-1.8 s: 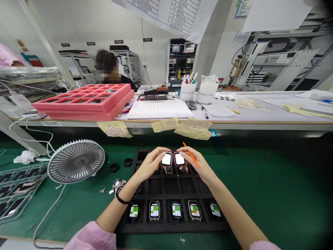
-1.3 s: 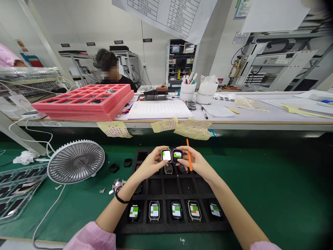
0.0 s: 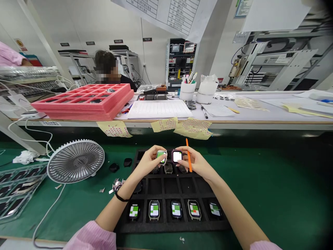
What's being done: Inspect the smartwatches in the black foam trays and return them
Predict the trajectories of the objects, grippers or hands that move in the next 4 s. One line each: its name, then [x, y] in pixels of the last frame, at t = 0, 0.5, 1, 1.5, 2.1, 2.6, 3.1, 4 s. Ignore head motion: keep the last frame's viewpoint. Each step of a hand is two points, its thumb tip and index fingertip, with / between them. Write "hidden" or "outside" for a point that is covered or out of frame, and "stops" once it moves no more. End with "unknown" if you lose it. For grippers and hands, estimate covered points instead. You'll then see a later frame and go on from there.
orange stick tool: [189, 155] [193, 153] [190, 153] [193, 153] [191, 153] [191, 153] [193, 152] [185, 163]
silver smartwatch: [161, 156] [166, 157] [165, 156] [165, 157] [165, 156] [164, 156] [164, 154] [171, 167]
purple smartwatch: [177, 156] [184, 158] [180, 156] [185, 157] [180, 155] [180, 155] [181, 155] [179, 164]
left hand: [168, 154]/[166, 153] [170, 161]/[170, 151] [169, 158]/[168, 150] [169, 157]/[169, 150] [169, 157]/[169, 150] [169, 156]/[168, 150] [170, 164]/[167, 147] [172, 171]/[176, 159]
right hand: [177, 161]/[175, 151] [181, 152]/[181, 152] [177, 160]/[179, 151] [179, 156]/[182, 152] [181, 155]/[179, 148] [182, 153]/[179, 149] [181, 154]/[179, 149] [176, 168]/[168, 158]

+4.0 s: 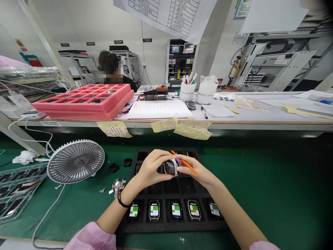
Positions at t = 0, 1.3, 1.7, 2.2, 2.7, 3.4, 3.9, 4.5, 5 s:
orange stick tool: [185, 163] [215, 165] [219, 173] [220, 174] [218, 179] [190, 165] [195, 160] [192, 161] [179, 182]
silver smartwatch: [171, 167] [172, 166] [173, 167] [174, 168] [174, 169] [172, 164] [171, 160] [163, 157] [153, 188]
purple smartwatch: [178, 164] [177, 165] [178, 166] [179, 167] [179, 167] [177, 162] [180, 160] [179, 162] [170, 186]
left hand: [172, 171]/[176, 159] [173, 172]/[178, 157] [172, 170]/[178, 157] [173, 171]/[179, 158] [173, 173]/[179, 158] [172, 167]/[176, 156] [176, 168]/[173, 152] [167, 165]/[164, 150] [156, 192]/[155, 179]
right hand: [176, 168]/[168, 158] [216, 153]/[191, 157] [213, 160]/[193, 174] [213, 161]/[193, 176] [211, 165]/[190, 178] [172, 168]/[185, 165] [181, 157]/[191, 161] [178, 158]/[190, 163] [169, 181]/[176, 182]

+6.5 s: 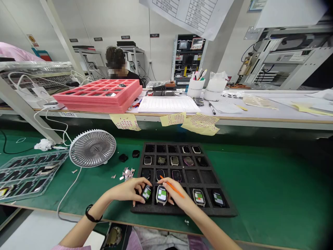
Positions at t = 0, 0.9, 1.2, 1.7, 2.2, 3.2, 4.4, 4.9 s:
orange stick tool: [172, 187] [194, 148] [193, 149] [195, 148] [195, 149] [197, 146] [195, 148] [195, 148]
black smartwatch: [147, 192] [173, 146] [171, 145] [172, 145] [172, 146] [176, 143] [173, 145] [172, 148]
silver smartwatch: [162, 194] [182, 152] [180, 153] [181, 152] [182, 153] [184, 150] [183, 151] [182, 152]
left hand: [147, 202]/[152, 187] [174, 141]/[173, 141] [176, 146]/[173, 142] [173, 142]/[173, 140] [174, 144]/[174, 142] [174, 142]/[173, 139] [174, 143]/[174, 141] [172, 141]/[173, 144]
right hand: [162, 182]/[159, 185] [183, 145]/[179, 147] [182, 150]/[177, 146] [183, 149]/[178, 146] [183, 150]/[179, 147] [185, 145]/[181, 144] [184, 149]/[180, 145] [184, 146]/[179, 146]

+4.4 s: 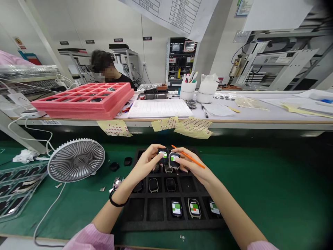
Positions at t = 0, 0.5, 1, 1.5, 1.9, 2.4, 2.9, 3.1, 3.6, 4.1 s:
left hand: [165, 153]/[165, 149] [163, 150]/[164, 152] [166, 154]/[164, 149] [168, 155]/[166, 151] [164, 150]/[165, 152] [166, 153]/[166, 152] [169, 160]/[167, 152] [170, 162]/[166, 152] [166, 152]/[164, 153] [165, 154]/[167, 147]
right hand: [176, 158]/[172, 153] [177, 154]/[172, 153] [176, 159]/[172, 150] [178, 154]/[173, 152] [176, 158]/[172, 152] [176, 155]/[173, 151] [175, 161]/[175, 154] [175, 166]/[174, 154] [175, 159]/[173, 155] [177, 157]/[174, 154]

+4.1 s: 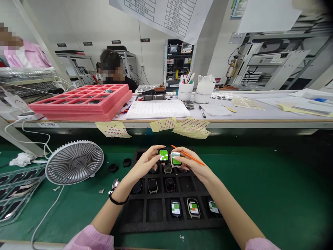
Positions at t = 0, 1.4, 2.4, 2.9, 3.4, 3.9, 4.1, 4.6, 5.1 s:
orange stick tool: [188, 156] [190, 155] [183, 160] [188, 161] [189, 163] [195, 156] [212, 166] [212, 178] [216, 181]
black smartwatch: [163, 156] [163, 154] [168, 164] [169, 166] [169, 166] [169, 166] [167, 164] [167, 164] [169, 167]
silver smartwatch: [176, 159] [179, 159] [175, 162] [175, 166] stops
left hand: [164, 154]/[166, 147] [165, 156]/[165, 146] [167, 169]/[173, 158] [174, 174]/[176, 157] [175, 173]/[176, 158] [173, 172]/[175, 158] [171, 171]/[173, 156] stops
right hand: [175, 157]/[172, 154] [176, 153]/[175, 154] [172, 158]/[167, 154] [174, 166]/[166, 156] [173, 169]/[167, 154] [188, 149]/[176, 145] [215, 157]/[196, 161] [199, 165]/[188, 175] [202, 167]/[189, 177]

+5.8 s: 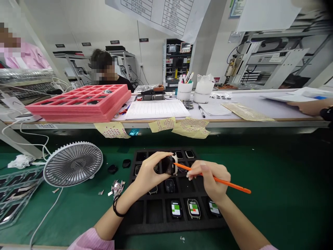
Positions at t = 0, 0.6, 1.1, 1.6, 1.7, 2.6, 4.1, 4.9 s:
orange stick tool: [213, 178] [188, 163] [190, 162] [205, 161] [214, 167] [204, 209] [196, 166] [189, 156]
black smartwatch: [169, 165] [168, 164] [167, 164] [165, 164] [172, 171] [188, 185] stops
silver smartwatch: [175, 164] [175, 162] [176, 161] [187, 162] [199, 168] [204, 185] stops
dark blue smartwatch: [176, 210] [176, 210] [176, 210] [176, 210] [176, 210] [177, 207] [169, 168] [163, 160]
silver smartwatch: [194, 209] [194, 209] [194, 209] [194, 209] [194, 209] [197, 211] [182, 172] [176, 158]
left hand: [169, 169]/[173, 155] [174, 170]/[173, 155] [172, 170]/[170, 155] [172, 172]/[168, 155] [180, 180]/[175, 162] [180, 209]/[173, 203] [173, 162]/[175, 160] [169, 159]/[168, 154]
right hand: [201, 164]/[189, 176] [171, 164]/[185, 165] [176, 159]/[187, 164] [189, 158]/[201, 163] [197, 162]/[210, 168] [196, 199]/[197, 209] [184, 167]/[179, 162] [178, 156]/[173, 153]

